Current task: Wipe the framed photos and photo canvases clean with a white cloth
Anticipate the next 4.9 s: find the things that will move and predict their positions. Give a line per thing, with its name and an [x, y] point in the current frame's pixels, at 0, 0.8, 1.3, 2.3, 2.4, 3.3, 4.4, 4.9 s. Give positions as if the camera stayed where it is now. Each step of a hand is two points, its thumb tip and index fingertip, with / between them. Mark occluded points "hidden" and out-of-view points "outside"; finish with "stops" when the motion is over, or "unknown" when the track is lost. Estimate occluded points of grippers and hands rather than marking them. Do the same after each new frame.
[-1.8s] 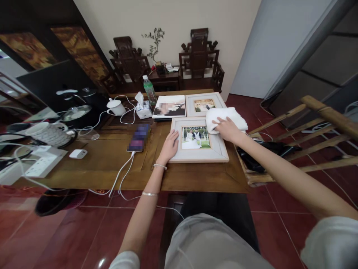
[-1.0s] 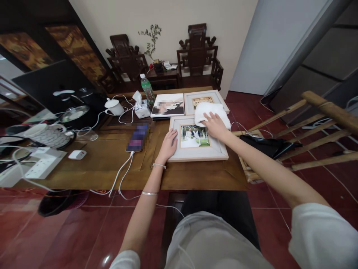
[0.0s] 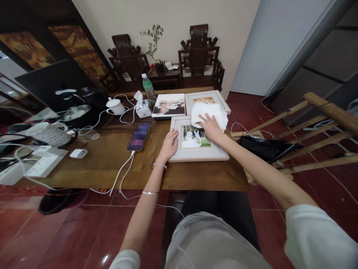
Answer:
white cloth: [209, 117] [208, 133] [210, 131] [206, 136] [206, 145] [204, 139] [189, 118] [222, 119]
right hand: [208, 128]/[197, 124] [207, 148]/[193, 144] [207, 146]/[196, 144] [207, 150]/[192, 148] [209, 159]/[191, 159] [204, 152]/[190, 151] [184, 129]/[177, 127] [218, 129]/[210, 130]

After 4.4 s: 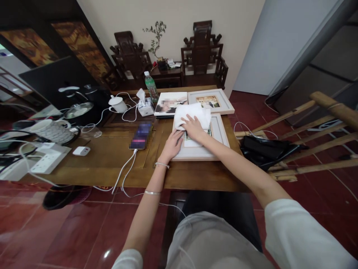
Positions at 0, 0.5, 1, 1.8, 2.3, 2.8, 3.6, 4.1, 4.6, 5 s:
white cloth: [192, 117] [225, 118] [228, 131] [229, 145] [206, 145] [216, 112] [213, 140] [212, 121] [210, 148] [206, 117]
right hand: [186, 128]/[179, 126] [221, 129]/[213, 129] [227, 142]/[214, 140] [224, 159]/[216, 158] [198, 158]/[192, 157] [217, 124]/[206, 120] [212, 153]/[198, 149] [209, 134]/[199, 131] [209, 163]/[194, 161] [204, 129]/[193, 124]

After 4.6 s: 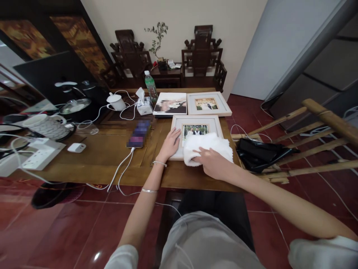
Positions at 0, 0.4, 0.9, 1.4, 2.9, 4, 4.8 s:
white cloth: [208, 148] [205, 118] [206, 146] [194, 130] [184, 120] [226, 129] [222, 147]
left hand: [179, 138]/[183, 132] [179, 138]/[183, 132] [180, 138]/[184, 132] [177, 132]/[178, 125] [180, 139]/[187, 137] [174, 141]/[185, 135] [182, 136]/[184, 131]
right hand: [206, 162]/[192, 161] [203, 130]/[192, 125] [205, 159]/[191, 160] [186, 140]/[181, 139] [177, 129]/[174, 130] [225, 140]/[214, 138] [211, 160]/[206, 158]

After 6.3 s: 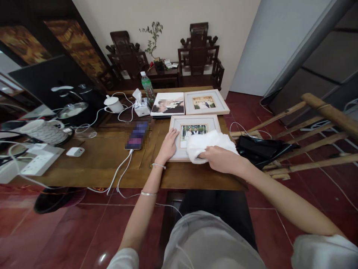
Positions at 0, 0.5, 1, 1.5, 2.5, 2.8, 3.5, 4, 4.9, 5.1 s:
white cloth: [210, 146] [209, 121] [206, 145] [204, 125] [204, 130] [203, 113] [205, 143] [208, 121] [209, 118] [208, 131]
right hand: [210, 159]/[198, 160] [207, 133]/[197, 127] [208, 159]/[193, 160] [204, 137]/[192, 131] [205, 141]/[192, 137] [206, 126]/[192, 122] [207, 158]/[190, 155] [207, 134]/[195, 131] [208, 131]/[196, 126] [208, 144]/[194, 142]

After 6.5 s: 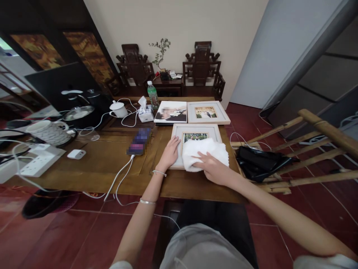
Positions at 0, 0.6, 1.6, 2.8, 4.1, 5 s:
white cloth: [205, 153] [207, 136] [208, 134] [203, 151] [224, 124] [224, 126]
right hand: [209, 169]/[190, 166] [206, 148]/[193, 144] [207, 147]/[195, 143] [203, 165]/[186, 163] [216, 132]/[210, 131] [219, 135]/[213, 136]

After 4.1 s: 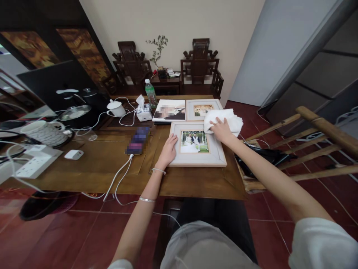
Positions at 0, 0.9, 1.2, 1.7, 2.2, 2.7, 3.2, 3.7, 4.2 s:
white cloth: [223, 122] [223, 124] [232, 146] [200, 148] [192, 133] [186, 122] [221, 126] [225, 142] [225, 143]
right hand: [215, 130]/[209, 129] [218, 133]/[212, 135] [226, 159]/[220, 160] [193, 163]/[188, 163] [186, 144]/[179, 144] [181, 132]/[176, 131] [220, 135]/[211, 135] [228, 154]/[212, 153] [227, 157]/[213, 154]

